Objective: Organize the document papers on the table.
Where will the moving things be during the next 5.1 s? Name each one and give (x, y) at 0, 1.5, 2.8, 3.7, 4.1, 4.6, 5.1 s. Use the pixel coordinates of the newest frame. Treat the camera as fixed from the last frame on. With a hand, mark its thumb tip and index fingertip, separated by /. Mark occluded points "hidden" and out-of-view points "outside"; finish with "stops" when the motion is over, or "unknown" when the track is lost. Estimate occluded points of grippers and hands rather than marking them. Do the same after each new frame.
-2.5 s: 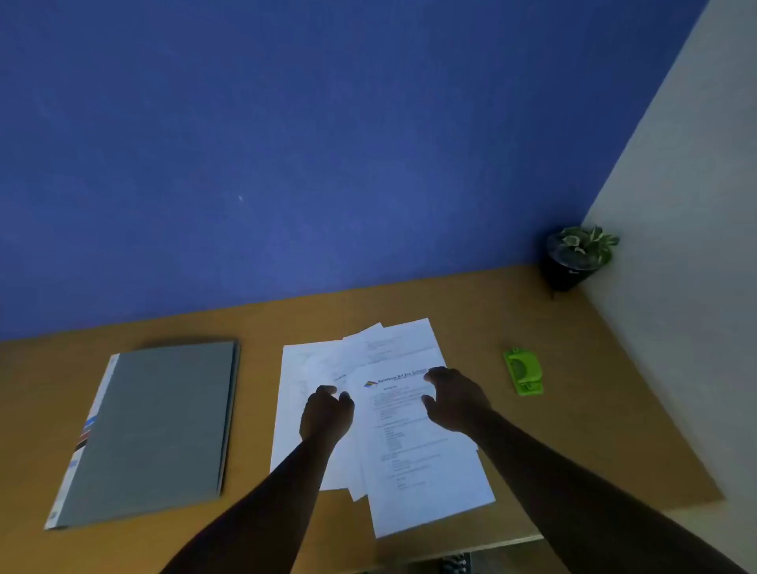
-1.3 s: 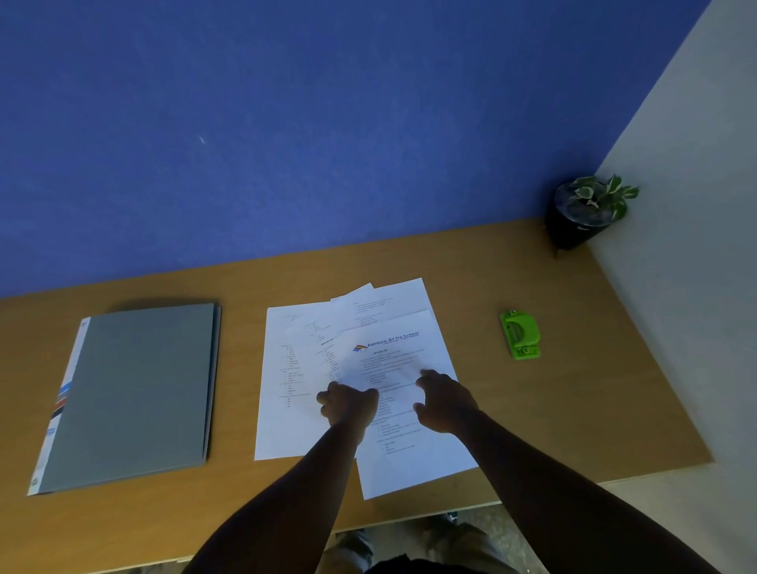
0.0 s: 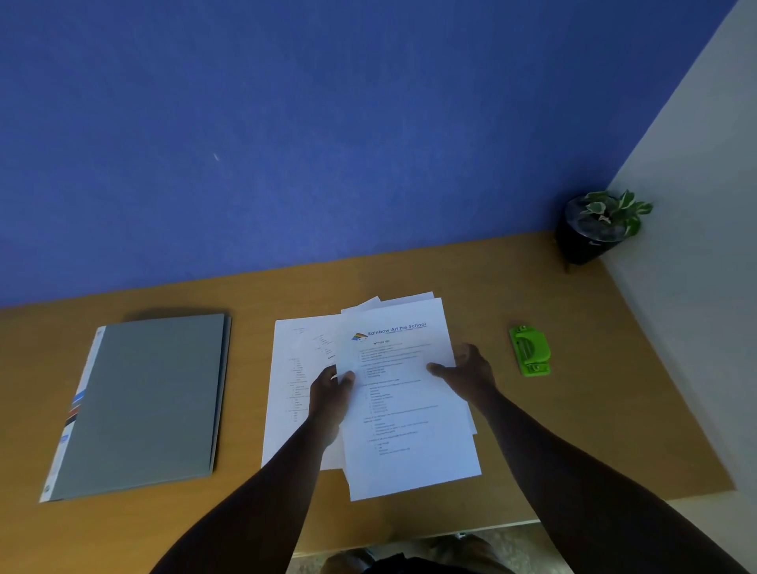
stack of white printed papers: (402, 396) (447, 372) (402, 358) (417, 364) (416, 364) (419, 363) (401, 364)
left hand: (351, 369)/(350, 367) (390, 360)/(342, 360) (357, 345)/(366, 347) (357, 361)/(307, 375) (357, 367)/(307, 376) (355, 364)/(311, 371) (326, 357)/(327, 351)
right hand: (428, 365)/(456, 350) (475, 355)/(477, 347) (430, 347)/(436, 335) (452, 348)/(452, 335) (449, 348)/(452, 335) (454, 348)/(456, 335) (440, 343)/(441, 331)

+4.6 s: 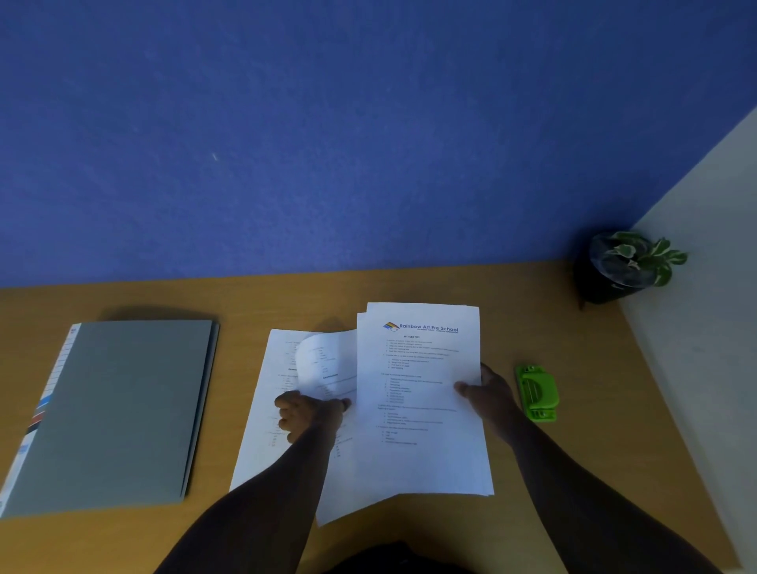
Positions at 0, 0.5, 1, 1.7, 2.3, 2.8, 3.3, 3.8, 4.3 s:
stack of white printed papers: (418, 399) (399, 400) (389, 409) (388, 404) (384, 405) (384, 405) (379, 394) (372, 388) (367, 398)
left hand: (349, 390)/(300, 393) (318, 383)/(319, 375) (341, 375)/(347, 376) (290, 381)/(274, 379) (307, 399)/(246, 397) (304, 403)/(246, 405) (279, 390)/(285, 392) (294, 379)/(303, 381) (319, 366)/(337, 368)
right hand: (457, 385)/(459, 369) (442, 380)/(444, 365) (426, 384)/(435, 368) (435, 385)/(434, 369) (433, 383)/(435, 370) (434, 383)/(435, 369) (426, 380)/(429, 365) (419, 374)/(422, 355) (414, 380)/(411, 362)

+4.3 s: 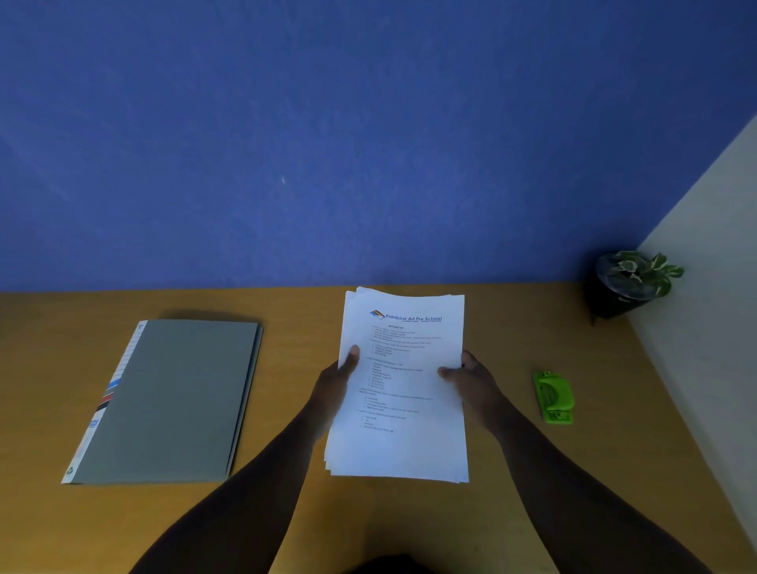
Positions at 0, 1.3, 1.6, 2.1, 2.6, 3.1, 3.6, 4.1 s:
stack of white printed papers: (400, 383) (400, 340) (402, 343) (404, 339) (405, 335) (404, 340) (404, 341) (426, 324)
left hand: (359, 351)/(374, 357) (349, 280)/(360, 299) (342, 279)/(355, 292) (349, 284)/(362, 300) (369, 334)/(363, 317) (356, 346)/(357, 332) (353, 348)/(356, 337) (349, 354)/(344, 345)
right hand: (441, 370)/(438, 355) (437, 352)/(444, 326) (437, 354)/(447, 330) (446, 340)/(449, 326) (445, 343)/(450, 326) (447, 356)/(449, 342) (454, 354)/(453, 338) (461, 358)/(462, 346)

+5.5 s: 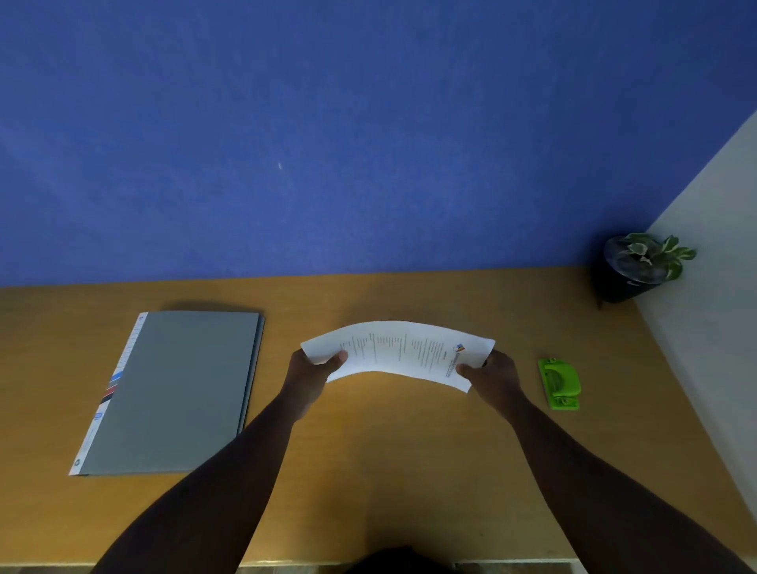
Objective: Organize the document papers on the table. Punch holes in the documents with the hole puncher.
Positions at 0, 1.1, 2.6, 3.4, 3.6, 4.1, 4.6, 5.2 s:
stack of white printed papers: (400, 349) (433, 337) (492, 384) (506, 390) stops
left hand: (346, 355)/(337, 343) (374, 337)/(360, 328) (475, 371)/(468, 366) (485, 376)/(477, 370) stops
right hand: (460, 369)/(464, 357) (485, 370)/(485, 355) (599, 401)/(589, 408) (587, 387)/(583, 381) (586, 387)/(579, 380) (589, 368)/(586, 384) (580, 350)/(581, 366) (575, 346)/(583, 366)

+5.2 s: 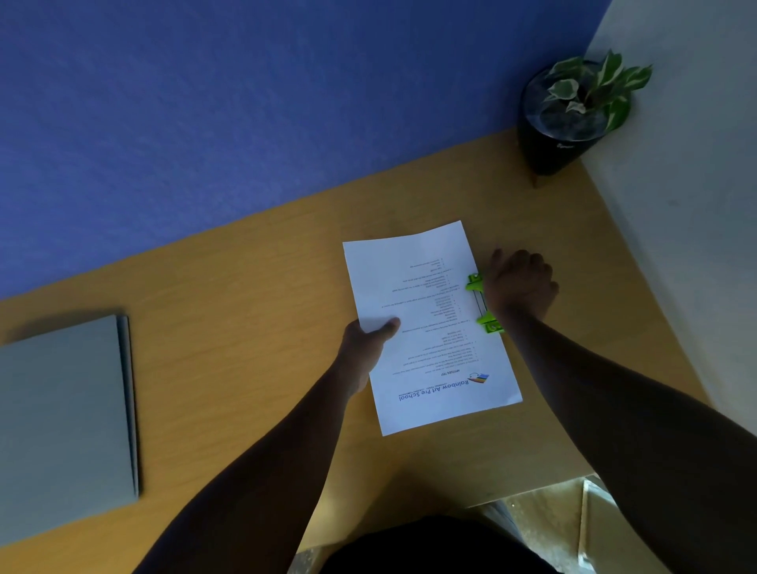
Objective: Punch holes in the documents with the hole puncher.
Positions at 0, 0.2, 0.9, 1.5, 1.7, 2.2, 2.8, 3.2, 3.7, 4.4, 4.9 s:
right hand: (501, 252)/(517, 270) (504, 254)/(519, 270) (513, 256)/(523, 266) (514, 254)/(525, 264) (513, 253)/(526, 263) (509, 251)/(528, 262) (503, 247)/(529, 259) (506, 253)/(515, 271) (506, 255)/(521, 269) (505, 256)/(518, 275) (498, 248)/(503, 274)

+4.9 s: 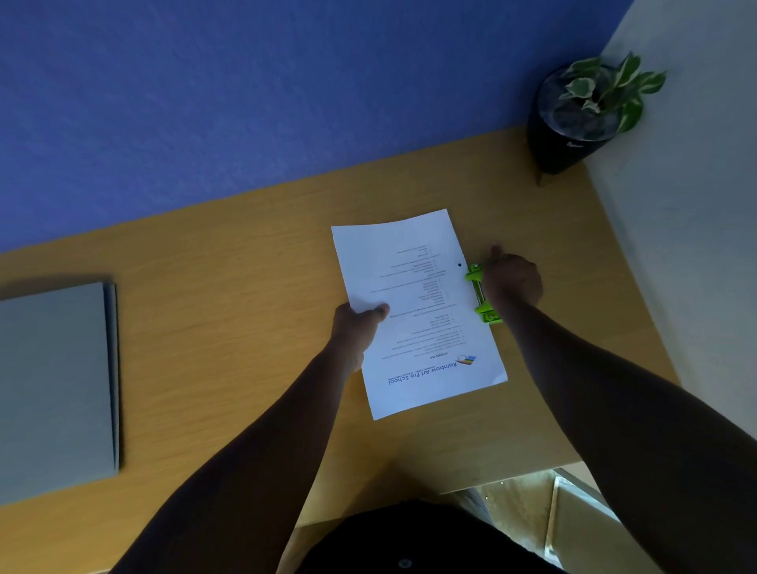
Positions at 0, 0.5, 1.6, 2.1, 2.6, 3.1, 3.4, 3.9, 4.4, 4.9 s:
stack of white printed papers: (416, 312) (389, 316) (262, 322) (215, 334) (258, 287) (249, 255) (272, 278) (293, 316) (309, 328) (312, 331)
left hand: (388, 307)/(380, 302) (363, 312)/(356, 306) (250, 291)/(245, 275) (217, 295)/(212, 273) (139, 271)/(92, 229) (169, 298)/(177, 285) (193, 305)/(200, 296) (223, 332)/(233, 322) (243, 338)/(247, 324) (238, 345)/(247, 333)
right hand: (499, 242)/(501, 269) (502, 240)/(509, 261) (192, 280)/(166, 254) (207, 270)/(195, 262) (288, 226)/(289, 215) (315, 245)/(314, 242) (335, 277)/(336, 268) (358, 318)/(350, 307) (370, 329)/(365, 323) (381, 337)/(378, 330)

